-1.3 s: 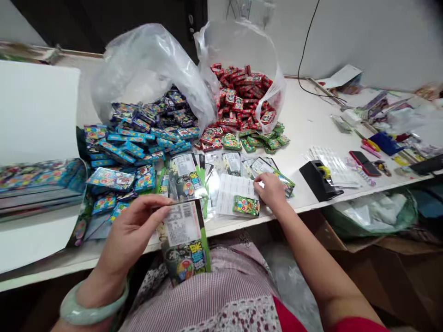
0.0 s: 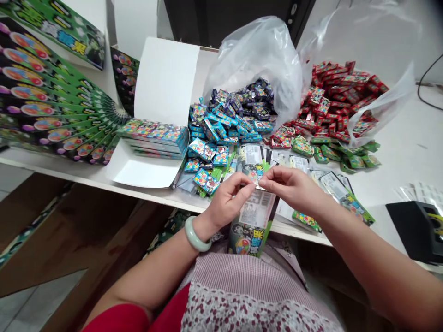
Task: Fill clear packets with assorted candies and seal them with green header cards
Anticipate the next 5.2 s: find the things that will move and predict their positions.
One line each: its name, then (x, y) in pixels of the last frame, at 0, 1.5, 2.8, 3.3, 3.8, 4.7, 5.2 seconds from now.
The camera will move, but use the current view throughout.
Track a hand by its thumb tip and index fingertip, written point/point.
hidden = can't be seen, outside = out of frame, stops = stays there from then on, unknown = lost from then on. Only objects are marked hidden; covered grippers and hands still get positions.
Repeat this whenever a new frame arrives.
clear packet with green and black card: (252, 221) (152, 130) stops
clear packet with green and black card: (253, 160) hidden (245, 175) (245, 185) (243, 186) (236, 181) (239, 187)
small green candy box: (302, 146) (304, 139) (284, 169) (283, 181) (282, 181) (269, 170) hidden
right hand: (258, 183)/(262, 189) (306, 145)/(310, 143) (283, 184)/(277, 155) (284, 197)/(273, 169) (283, 198)/(271, 168) (271, 165)/(268, 154) (259, 175)/(257, 162)

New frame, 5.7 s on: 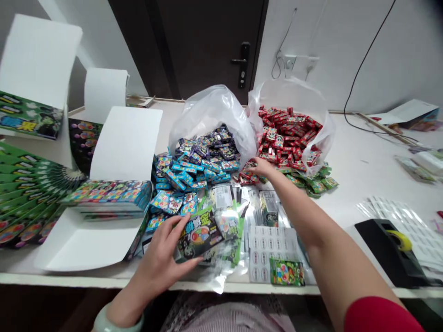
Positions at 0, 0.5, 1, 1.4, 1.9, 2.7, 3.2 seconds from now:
clear packet with green and black card: (194, 237) (187, 228) (191, 229) (202, 234) (194, 240) (198, 242) (187, 237)
small red candy box: (248, 169) (253, 172) (250, 179) (232, 228) (229, 223) (222, 232) hidden
left hand: (194, 251)/(188, 215) (190, 245)/(182, 209) (194, 245)/(186, 208) (199, 256)/(196, 213) (193, 262)/(191, 218) (198, 267)/(190, 221) (192, 255)/(180, 216)
right hand: (246, 170)/(250, 163) (255, 176)/(253, 173) (248, 195)/(247, 172) (238, 252)/(222, 224) (232, 242)/(223, 220) (229, 262)/(219, 220) (211, 216)/(211, 203)

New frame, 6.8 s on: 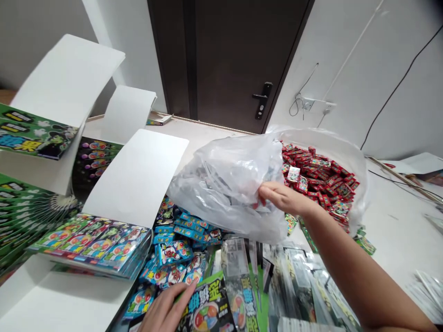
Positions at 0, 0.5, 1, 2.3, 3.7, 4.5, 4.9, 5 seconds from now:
clear packet with green and black card: hidden hidden (210, 314) (207, 309) outside outside outside outside
translucent plastic bag of purple candies: (232, 184) (238, 172) (235, 181) (238, 167) (247, 178) stops
right hand: (257, 189)/(257, 200) (261, 158)/(264, 156) (268, 142)/(266, 147) (274, 162)/(275, 155) outside/(264, 331) outside outside outside

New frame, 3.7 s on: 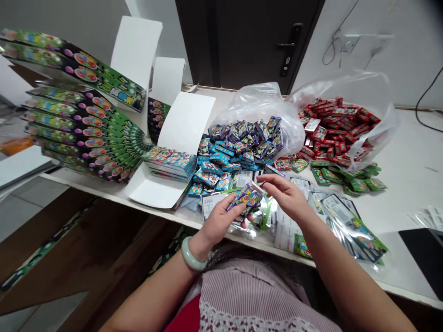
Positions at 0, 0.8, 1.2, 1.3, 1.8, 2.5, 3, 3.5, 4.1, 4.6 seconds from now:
clear packet with green and black card: (228, 205) (225, 209) (226, 208) (226, 208) (233, 206) (239, 207) (236, 213) (219, 212) (210, 207) (215, 207)
small purple candy box: (248, 197) (242, 208) (244, 210) (244, 211) (262, 205) (265, 204) (264, 209) hidden hidden hidden
small blue candy box: hidden hidden hidden hidden hidden hidden hidden hidden (233, 165) (250, 184)
left hand: (246, 205)/(249, 198) (241, 210)/(246, 207) (247, 222)/(248, 210) (244, 219)/(248, 209) (240, 218)/(236, 191) (229, 226)/(233, 192) (226, 233)/(229, 197) (218, 229)/(218, 195) (210, 224)/(204, 191) (214, 225)/(210, 192)
right hand: (262, 187)/(258, 183) (252, 211)/(245, 199) (251, 204)/(247, 197) (251, 203)/(247, 196) (260, 218)/(260, 190) (270, 220)/(258, 197) (265, 234)/(254, 200) (252, 180)/(249, 174) (239, 168)/(238, 168) (255, 191)/(256, 187)

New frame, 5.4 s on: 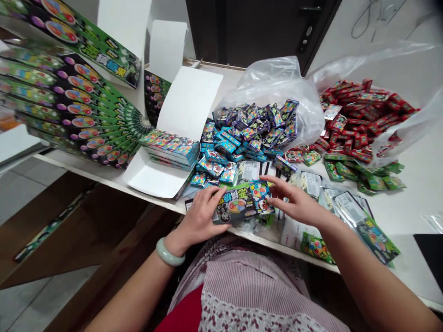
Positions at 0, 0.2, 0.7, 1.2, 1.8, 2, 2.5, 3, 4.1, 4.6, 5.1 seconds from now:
clear packet with green and black card: (232, 205) (228, 202) (237, 211) (239, 206) (242, 253) (239, 244) (239, 255) (236, 253) (237, 258) (246, 250) (248, 237)
small blue candy box: (262, 196) (260, 193) (264, 206) (264, 193) hidden hidden hidden hidden hidden hidden hidden
left hand: (228, 223)/(227, 187) (227, 222)/(225, 187) (227, 227)/(228, 193) (237, 224)/(228, 192) (238, 236)/(229, 201) (233, 228)/(223, 193) (228, 211)/(230, 213) (232, 212)/(230, 212) (233, 219)/(235, 216) (236, 210)/(238, 208) (240, 201)/(240, 199)
right hand: (269, 200)/(259, 180) (268, 198)/(258, 176) (263, 198)/(251, 189) (258, 203)/(254, 180) (254, 229)/(243, 212) (263, 219)/(265, 199) (261, 217)/(259, 219) (249, 218)/(256, 217) (256, 223)/(253, 222) (259, 215)/(256, 215) (329, 208)/(327, 207)

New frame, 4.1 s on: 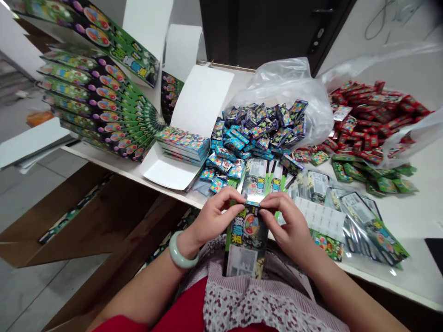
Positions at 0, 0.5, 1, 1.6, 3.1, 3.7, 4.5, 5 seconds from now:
clear packet with green and black card: (246, 240) (259, 233) (261, 225) (268, 231) (205, 157) (180, 133) stops
clear packet with green and black card: hidden hidden (256, 180) (256, 180) (256, 180) (256, 180) (261, 187) (275, 184)
left hand: (242, 206)/(244, 204) (245, 199)/(246, 198) (248, 192)/(248, 190) (258, 196)/(258, 196) (196, 174)/(197, 162) (184, 151)/(191, 136) (260, 221)/(267, 208) (261, 174)/(268, 175)
right hand: (264, 211)/(261, 209) (267, 204)/(264, 203) (336, 205)/(333, 204) (332, 201)/(333, 204) (269, 187)/(261, 187) (277, 186)/(274, 187) (258, 168)/(261, 165) (286, 179)/(285, 180)

